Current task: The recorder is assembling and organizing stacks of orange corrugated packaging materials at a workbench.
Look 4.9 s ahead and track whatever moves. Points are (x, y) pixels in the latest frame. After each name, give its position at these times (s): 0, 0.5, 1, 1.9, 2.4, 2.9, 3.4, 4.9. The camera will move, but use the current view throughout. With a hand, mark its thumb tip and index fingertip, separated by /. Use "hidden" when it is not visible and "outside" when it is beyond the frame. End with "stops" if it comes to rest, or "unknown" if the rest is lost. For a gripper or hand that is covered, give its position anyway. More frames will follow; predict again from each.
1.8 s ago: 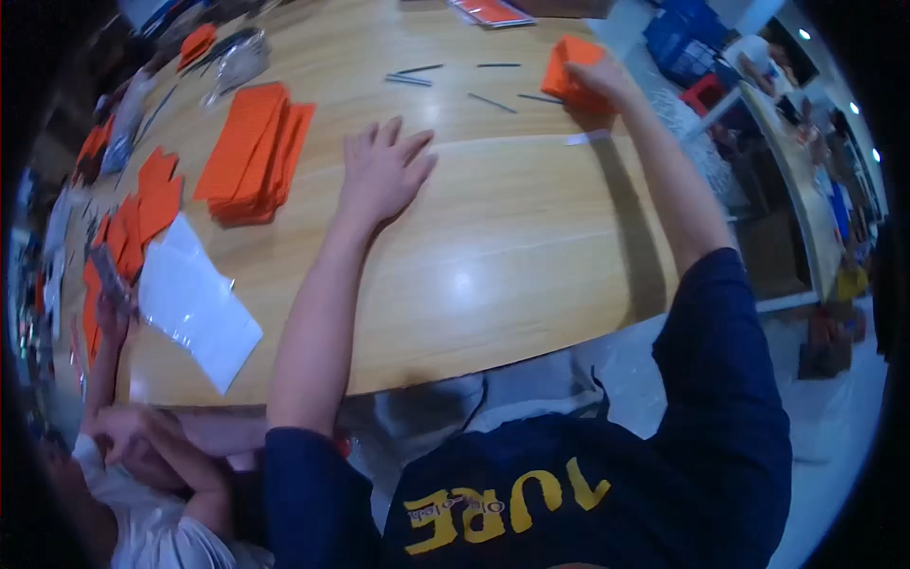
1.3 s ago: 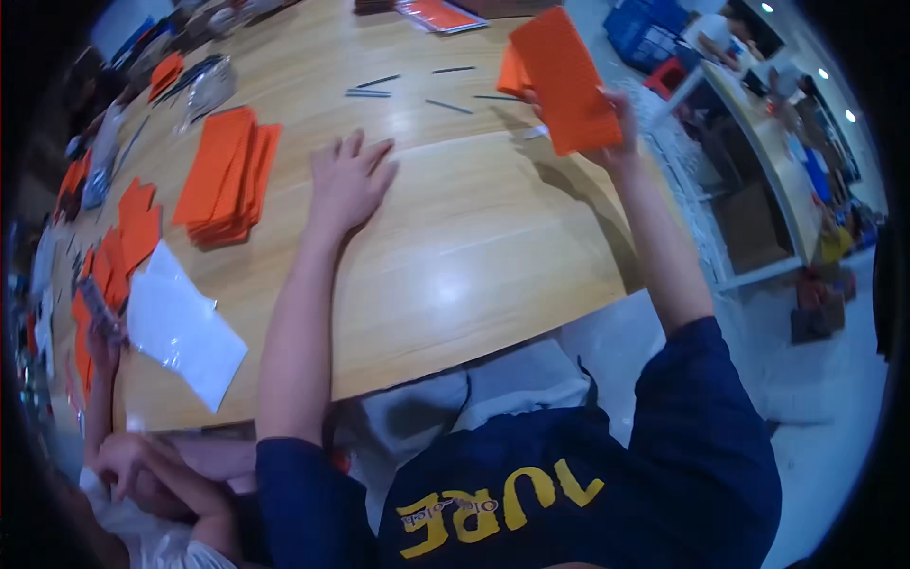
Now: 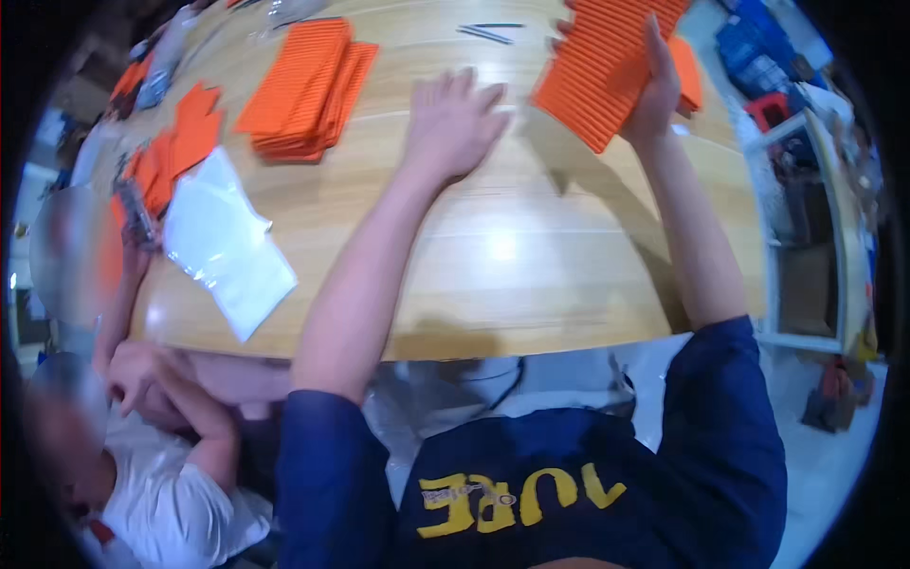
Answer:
orange ribbed sheet: (609, 60) (536, 63) outside outside outside outside outside (642, 80)
left hand: (504, 114)/(495, 83) (504, 116)/(498, 95) (513, 125)/(507, 98) (509, 119)/(501, 77) (510, 122)/(512, 103) (505, 121)/(505, 108) (511, 130)/(505, 111) (459, 101)/(462, 93)
right hand: (642, 31)/(608, 12) (514, 106)/(551, 16) outside outside outside outside outside (630, 94)/(635, 96)

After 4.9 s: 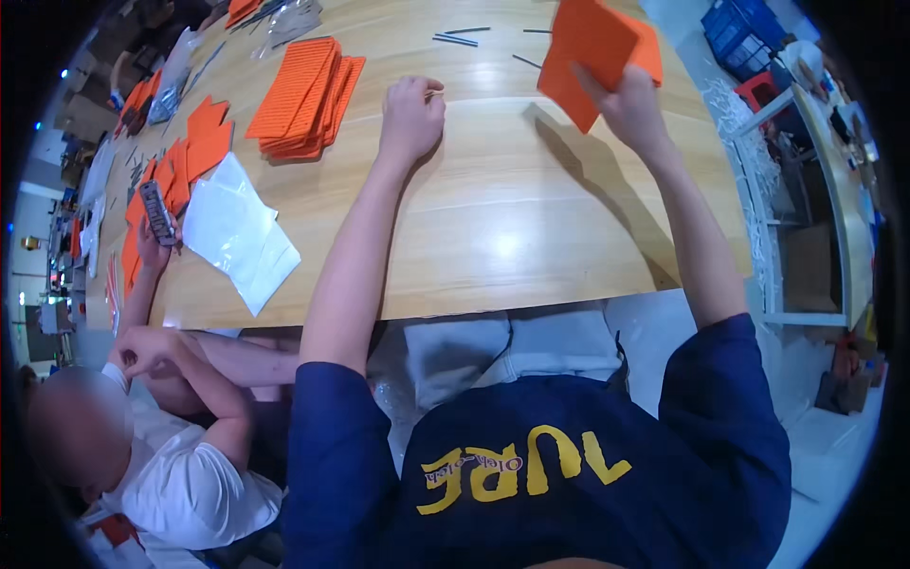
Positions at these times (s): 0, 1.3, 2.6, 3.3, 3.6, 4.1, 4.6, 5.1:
orange ribbed sheet: (587, 60) (301, 7) (400, 82) (435, 114) stops
thin gray strip: (528, 61) (528, 61) (528, 61) (538, 73) (548, 49) outside outside outside
left hand: (437, 99)/(440, 91) (487, 119)/(478, 101) (359, 81)/(378, 71) (414, 76)/(428, 79) stops
right hand: (578, 73)/(586, 76) outside (451, 142)/(439, 150) (546, 70)/(547, 71) (551, 52)/(545, 50) outside outside outside

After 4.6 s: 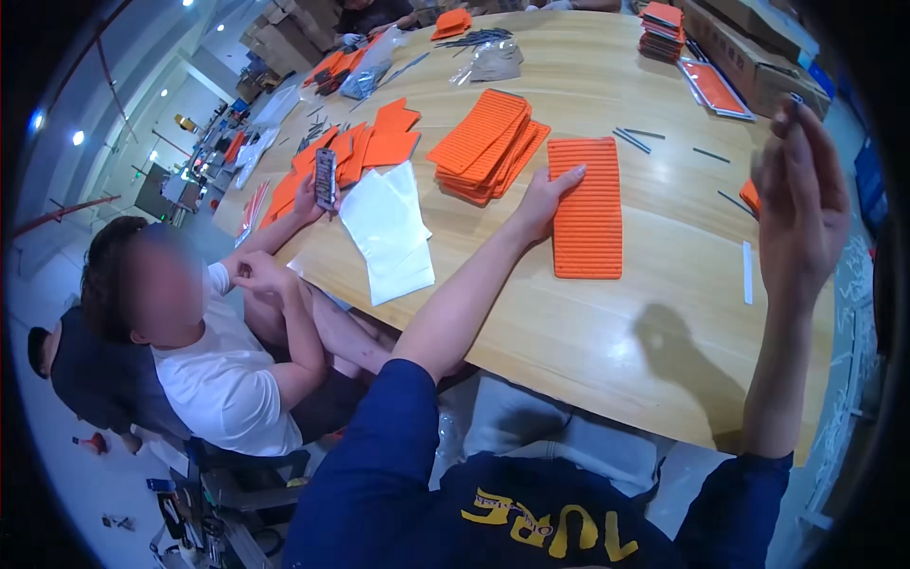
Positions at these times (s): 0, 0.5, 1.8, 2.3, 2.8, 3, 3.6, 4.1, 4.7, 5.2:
orange ribbed sheet: (586, 208) (588, 209) (592, 210) (608, 261) (615, 277) (614, 276) (613, 297) (613, 299) (612, 297) (604, 305)
thin gray strip: (795, 101) (744, 104) (694, 143) (703, 200) (702, 219) (691, 217) (699, 230) (683, 229) (665, 236) (662, 254)
left hand: (580, 169)/(588, 173) (582, 169)/(590, 173) (584, 170)/(594, 178) (623, 223)/(625, 226) (630, 246)/(631, 249) (632, 246)/(631, 251) (641, 267)/(640, 271) (642, 265)/(640, 273) (639, 268)/(639, 269) (634, 284)/(636, 279)
right hand: (790, 140)/(771, 91) (761, 126)/(740, 92) (704, 152)/(695, 143) (709, 208)/(702, 195) (710, 222)/(703, 210) (699, 227)/(693, 213) (726, 217)/(725, 195) (706, 226)/(702, 220) (688, 243)/(681, 231) (678, 261)/(672, 254)

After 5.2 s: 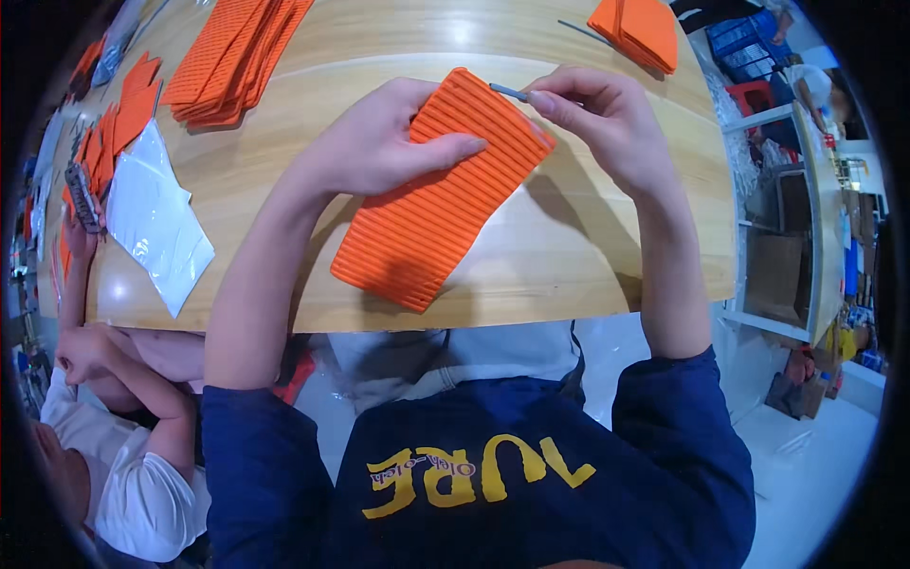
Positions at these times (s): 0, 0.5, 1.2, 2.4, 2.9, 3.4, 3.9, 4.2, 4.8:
orange ribbed sheet: (438, 189) (444, 187) (447, 193) (446, 211) (445, 167) (441, 163) (444, 167) stops
thin gray strip: (513, 94) (511, 91) (497, 91) (507, 100) (545, 53) (523, 80) (535, 79) (521, 84) (528, 82)
left hand: (476, 147)/(475, 139) (486, 134)/(486, 130) (488, 142)/(487, 142) (488, 165)/(472, 165) (471, 97)/(469, 106) (468, 93)/(470, 100) (471, 99)/(467, 108) (475, 102)/(471, 108) (478, 107)/(469, 112)
right hand: (534, 101)/(520, 94) (533, 99)/(517, 94) (514, 96)/(503, 96) (523, 99)/(516, 94) (561, 58)/(548, 58) (543, 80)/(540, 74) (552, 73)/(547, 66) (542, 78)/(536, 72) (548, 77)/(541, 70)

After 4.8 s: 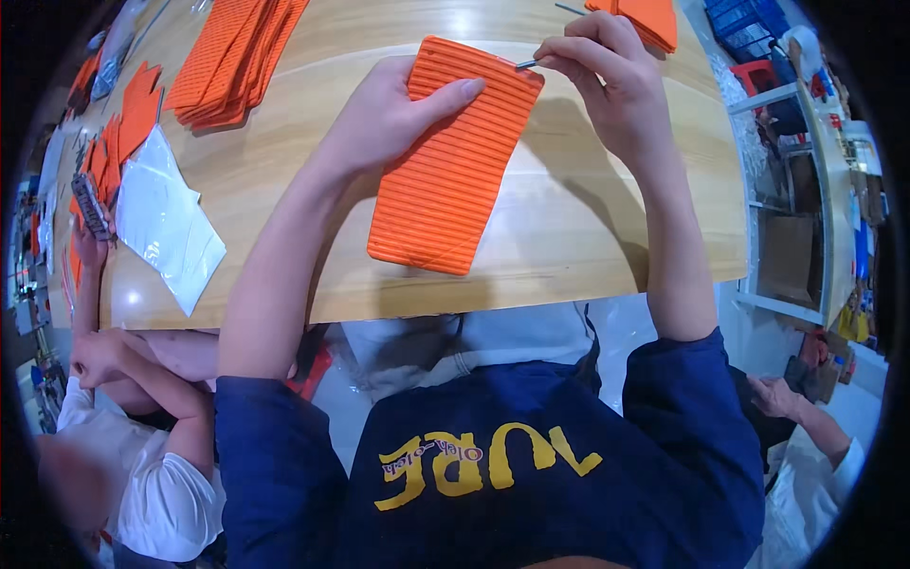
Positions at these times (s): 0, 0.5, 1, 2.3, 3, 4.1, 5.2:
orange ribbed sheet: (452, 155) (475, 184) (471, 184) (468, 190) (461, 168) (456, 168) (451, 185)
thin gray strip: (529, 64) (505, 65) (504, 67) (476, 78) (484, 52) (484, 59) (489, 77)
left hand: (480, 91)/(472, 96) (516, 131)/(507, 131) (512, 128)/(501, 129) (505, 120)/(503, 107) (472, 74)/(464, 44) (476, 80)/(472, 54) (487, 90)/(477, 80)
right hand: (548, 58)/(541, 52) (527, 64)/(521, 55) (522, 65)/(516, 63) (496, 81)/(492, 76) (486, 73)/(509, 52) (507, 65)/(503, 72) (500, 82)/(501, 97)

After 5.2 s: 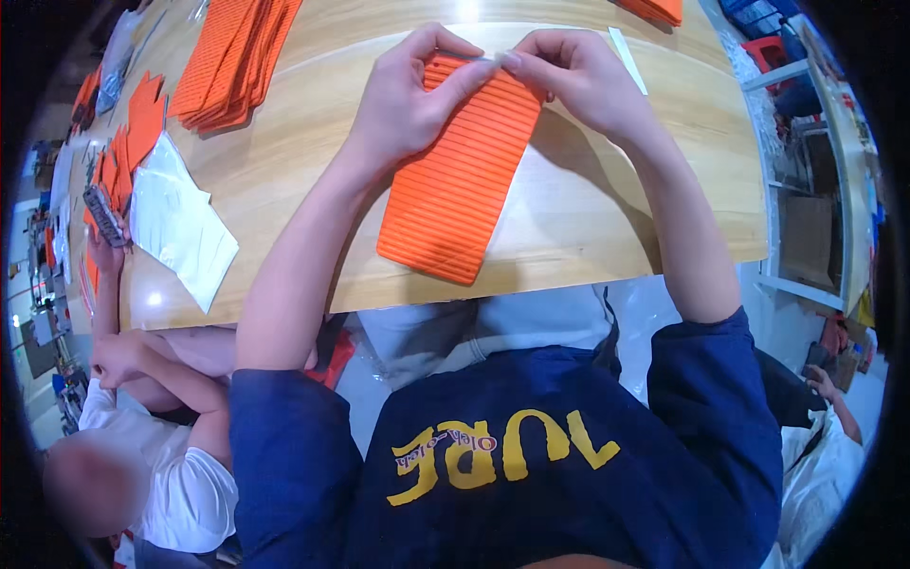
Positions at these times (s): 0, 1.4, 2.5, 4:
orange ribbed sheet: (458, 169) (465, 149) (460, 148) (514, 354)
thin gray strip: (489, 58) (478, 31) (473, 33) (539, 274)
right hand: (501, 63)/(504, 78) (496, 60)/(513, 38) (485, 53)/(504, 31) (546, 276)/(551, 246)

